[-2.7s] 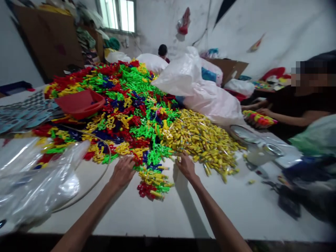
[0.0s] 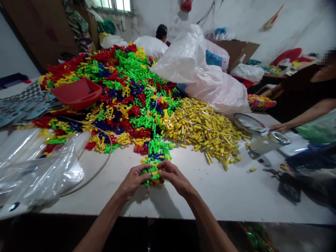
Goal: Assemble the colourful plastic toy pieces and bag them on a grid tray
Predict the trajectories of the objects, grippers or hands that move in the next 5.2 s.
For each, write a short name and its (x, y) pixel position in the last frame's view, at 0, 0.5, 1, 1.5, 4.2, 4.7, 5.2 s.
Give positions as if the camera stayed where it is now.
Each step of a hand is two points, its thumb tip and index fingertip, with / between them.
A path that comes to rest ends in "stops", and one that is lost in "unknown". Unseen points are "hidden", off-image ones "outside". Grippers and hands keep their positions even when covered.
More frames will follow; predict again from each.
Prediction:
red plastic toy piece: hidden hidden (138, 153) (147, 159) hidden hidden hidden
small yellow tube with clear cap: hidden hidden (205, 156) (168, 163) hidden hidden hidden
left hand: (154, 173)/(155, 167) (148, 157)/(149, 153) (139, 154)/(135, 155) (156, 160)/(154, 160) unknown
right hand: (160, 172)/(159, 167) (163, 161)/(163, 153) (209, 159)/(206, 157) (170, 164)/(174, 161) (211, 159)/(212, 159) unknown

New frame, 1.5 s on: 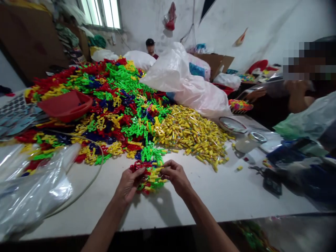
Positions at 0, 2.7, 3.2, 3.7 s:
right hand: (161, 170)/(165, 167) (199, 163)/(200, 162) unknown

